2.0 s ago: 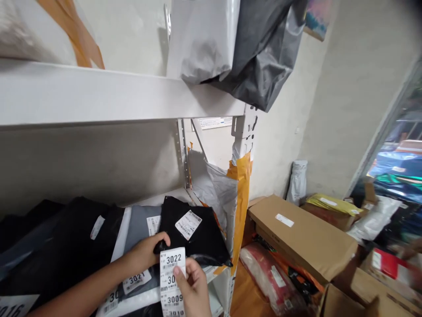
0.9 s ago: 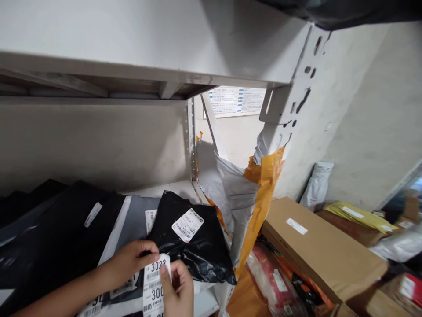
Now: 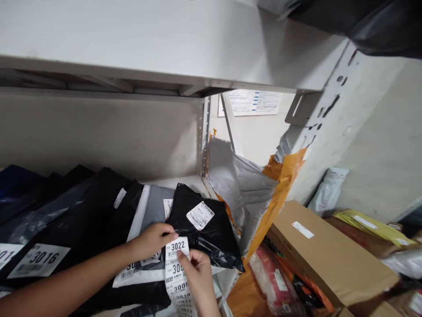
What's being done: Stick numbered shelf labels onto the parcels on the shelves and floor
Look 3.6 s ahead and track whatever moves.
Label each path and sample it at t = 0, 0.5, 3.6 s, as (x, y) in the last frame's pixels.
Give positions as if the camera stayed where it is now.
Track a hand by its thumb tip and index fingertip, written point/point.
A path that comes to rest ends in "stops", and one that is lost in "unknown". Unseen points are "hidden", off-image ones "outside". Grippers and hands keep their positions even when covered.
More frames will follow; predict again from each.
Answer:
white label 3022: (177, 247) (177, 250) (125, 254)
left hand: (179, 235)/(171, 244) (179, 241)/(177, 243) outside

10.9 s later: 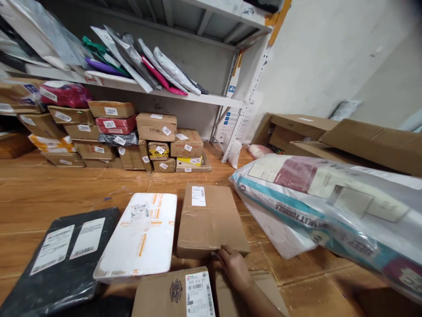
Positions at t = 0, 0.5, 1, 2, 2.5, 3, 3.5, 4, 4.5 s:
white label 3009: hidden hidden outside (110, 292) (106, 295) (102, 299) (98, 304) hidden hidden
right hand: (221, 254)/(219, 260) (215, 249)/(218, 255) outside (120, 286)/(116, 292) (128, 272)/(138, 255) (100, 299)/(111, 305) outside (126, 298)/(128, 293) outside

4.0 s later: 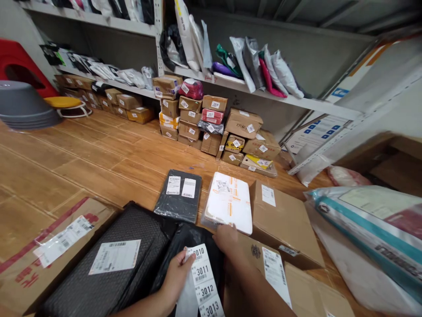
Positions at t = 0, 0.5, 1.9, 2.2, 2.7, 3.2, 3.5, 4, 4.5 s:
strip of numbered labels: (204, 284) (205, 278) (205, 274) (205, 274) (205, 274) (201, 277) (230, 301) outside outside
white label 3010: (197, 253) (199, 248) (188, 201) (183, 215) stops
left hand: (198, 252)/(197, 258) (196, 245)/(198, 254) (181, 228)/(179, 218) (181, 227)/(181, 223) (179, 228)/(181, 223) (199, 247)/(188, 255) (245, 280)/(233, 280) outside outside
right hand: (215, 233)/(216, 231) (203, 239)/(203, 237) (190, 200)/(190, 202) (187, 212)/(186, 212) (187, 214)/(191, 207) (193, 237)/(192, 243) (257, 305)/(255, 301) outside outside

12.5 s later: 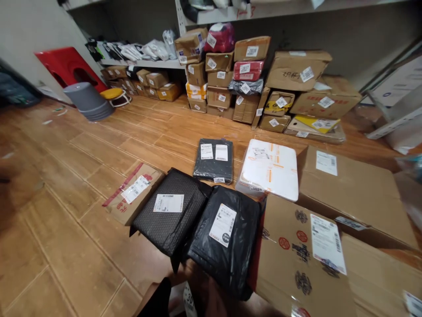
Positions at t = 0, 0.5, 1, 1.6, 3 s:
strip of numbered labels: (195, 288) (192, 280) (201, 272) (207, 279) (184, 294)

